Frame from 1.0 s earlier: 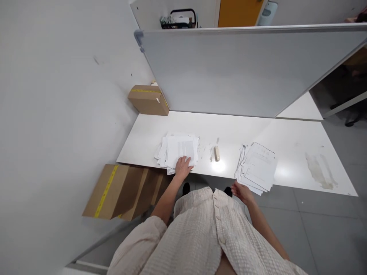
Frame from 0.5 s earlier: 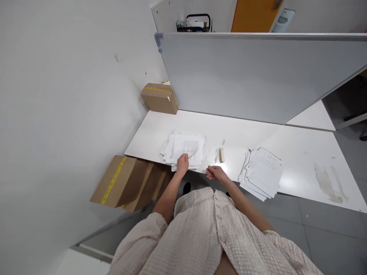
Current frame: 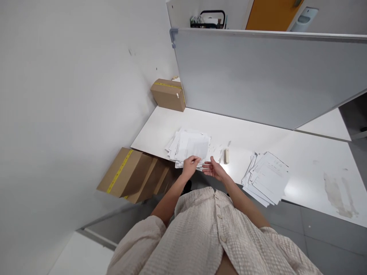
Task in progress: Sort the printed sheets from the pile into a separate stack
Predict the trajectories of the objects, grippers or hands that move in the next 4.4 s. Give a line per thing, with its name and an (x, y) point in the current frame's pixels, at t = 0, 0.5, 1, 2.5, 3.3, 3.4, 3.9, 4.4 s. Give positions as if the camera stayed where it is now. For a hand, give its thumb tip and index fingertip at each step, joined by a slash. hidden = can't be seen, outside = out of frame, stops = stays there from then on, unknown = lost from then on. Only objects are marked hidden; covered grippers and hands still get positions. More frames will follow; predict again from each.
printed paper sheet: (198, 150) (217, 162) (217, 166) (216, 165) hidden hidden hidden hidden
printed paper sheet with text block: hidden (194, 147) (193, 148) (190, 140) (216, 158) (216, 159) (224, 162) (225, 166)
left hand: (199, 159)/(200, 160) (200, 161)/(194, 156) (194, 158)/(195, 161) (201, 150)/(198, 153) (206, 156)/(201, 147) (206, 154)/(205, 146) (213, 155)/(213, 155) (218, 161)/(220, 160)
right hand: (211, 158)/(205, 164) (222, 164)/(221, 163) (221, 165)/(220, 165) (220, 165)/(219, 163) (223, 167)/(220, 166) (223, 167)/(219, 168) (232, 167)/(229, 163) (231, 169)/(229, 167)

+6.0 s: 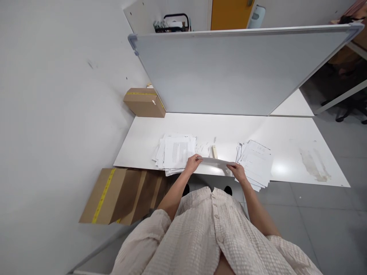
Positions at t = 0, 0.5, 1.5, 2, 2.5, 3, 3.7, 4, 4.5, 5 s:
printed paper sheet with text block: (217, 162) (216, 160) (217, 162) (234, 170) (232, 168) (233, 166) (257, 162) stops
white paper sheet with faint print: (179, 152) (179, 152) (179, 152) (179, 152) (179, 152) (179, 152) (179, 152) (178, 152) (170, 151) (201, 156)
left hand: (202, 159)/(202, 158) (200, 157)/(202, 157) (201, 156)/(199, 159) (208, 161)/(210, 158) (208, 163)/(217, 156) (210, 163)/(217, 157) (186, 166)/(181, 159) (183, 164)/(183, 165) (180, 161)/(182, 163) (185, 162)/(181, 161)
right hand: (228, 166)/(227, 165) (227, 163)/(227, 164) (229, 165)/(229, 164) (242, 181)/(241, 180) (233, 180)/(235, 179) (235, 177)/(236, 178) (232, 175)/(231, 179) (209, 168)/(210, 171) (197, 160)/(195, 165) (209, 160)/(208, 156)

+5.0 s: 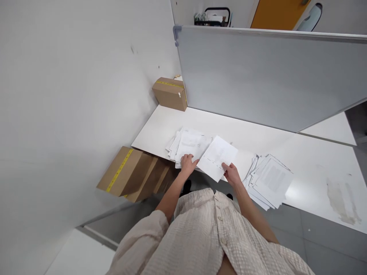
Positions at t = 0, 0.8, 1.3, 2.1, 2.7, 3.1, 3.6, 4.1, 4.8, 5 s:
white printed paper sheet: (191, 145) (191, 145) (186, 145) (185, 146) (203, 155) (214, 164) (225, 164) (225, 166) (234, 170) (236, 174)
left hand: (198, 160)/(194, 158) (193, 157)/(194, 159) (195, 156)/(193, 155) (192, 159)/(192, 161) (206, 169)/(208, 169) (211, 175)/(210, 169) (214, 160)/(216, 158) (217, 160)/(219, 160) (224, 165)/(221, 163) (217, 162)/(215, 162)
right hand: (223, 164)/(222, 160) (224, 165)/(226, 157) (223, 166)/(224, 157) (224, 167)/(225, 160) (223, 162)/(219, 163) (222, 165)/(220, 163) (234, 168)/(231, 165) (234, 169)/(232, 168) (253, 171)/(249, 170) (259, 174)/(255, 173)

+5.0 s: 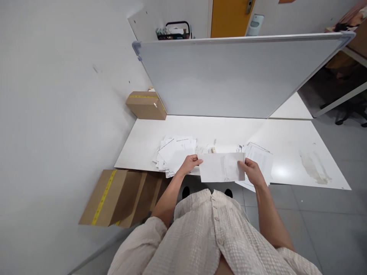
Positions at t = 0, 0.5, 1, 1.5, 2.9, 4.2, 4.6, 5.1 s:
white printed paper sheet: (221, 167) (218, 164) (216, 163) (220, 169) hidden (263, 160) stops
mostly blank paper sheet: (172, 154) (172, 154) (172, 154) (172, 154) (172, 154) (201, 165) (210, 166) (208, 167)
left hand: (202, 160)/(201, 161) (202, 157)/(200, 160) (202, 160)/(202, 160) (207, 157)/(206, 159) (207, 164)/(212, 158) (189, 173)/(191, 170) (181, 169)/(182, 166) (182, 170)/(182, 167)
right hand: (240, 162)/(238, 162) (238, 163)/(236, 165) (232, 166)/(230, 164) (232, 174)/(231, 173) unknown

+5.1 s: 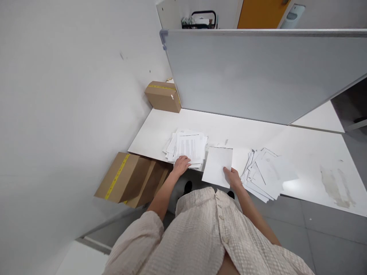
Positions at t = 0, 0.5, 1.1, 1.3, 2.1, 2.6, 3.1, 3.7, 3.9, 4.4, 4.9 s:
printed paper sheet with paragraphs: (188, 148) (189, 145) (215, 163) (214, 160) (223, 164) (227, 162) (230, 164) (224, 164) (225, 164) (231, 172) (244, 178)
left hand: (191, 164)/(191, 161) (187, 157)/(189, 157) (203, 166)/(201, 162) (204, 159)/(206, 157) (217, 159)/(217, 156) (217, 157)/(214, 161) (211, 159)/(209, 160) (209, 159)/(211, 159) (209, 159)/(211, 160) (215, 161)/(214, 161) (220, 162)/(227, 157)
right hand: (224, 168)/(223, 168) (221, 166)/(220, 164) (220, 165)/(218, 162) (222, 167)/(220, 165) (232, 165)/(231, 165) (240, 163)/(242, 156) (249, 163)/(246, 162) (239, 169)/(238, 167) (240, 169)/(238, 168) (241, 181)/(240, 181) (244, 188)/(245, 187)

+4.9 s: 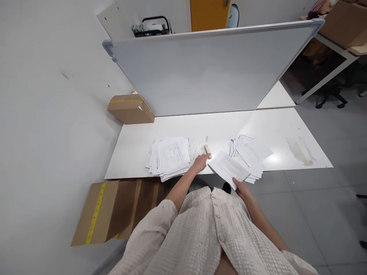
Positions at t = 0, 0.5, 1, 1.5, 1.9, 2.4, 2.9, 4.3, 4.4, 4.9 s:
printed paper sheet with paragraphs: (228, 169) (226, 164) (234, 161) (252, 156) stops
printed form sheet: (174, 154) (174, 154) (174, 154) (174, 154) (172, 154) (193, 163) (203, 163) hidden hidden hidden
paper sheet with dense text: hidden hidden hidden hidden hidden (174, 155) (174, 155) (194, 161) (198, 163) (204, 161)
left hand: (204, 161)/(210, 154) (204, 162)/(210, 155) (204, 163)/(209, 154) (183, 167)/(179, 160) (181, 168)/(180, 163) (194, 179)/(195, 175) (180, 171)/(180, 167) (201, 181)/(204, 179) (197, 177)/(197, 170) (194, 160)/(196, 157)
right hand: (232, 178)/(233, 176) (227, 173)/(229, 172) (234, 171)/(236, 171) (238, 168)/(236, 170) (206, 167)/(206, 169) (198, 163)/(198, 162) (207, 163)/(207, 162) (201, 165)/(201, 161) (204, 163)/(203, 161) (211, 165)/(209, 163)

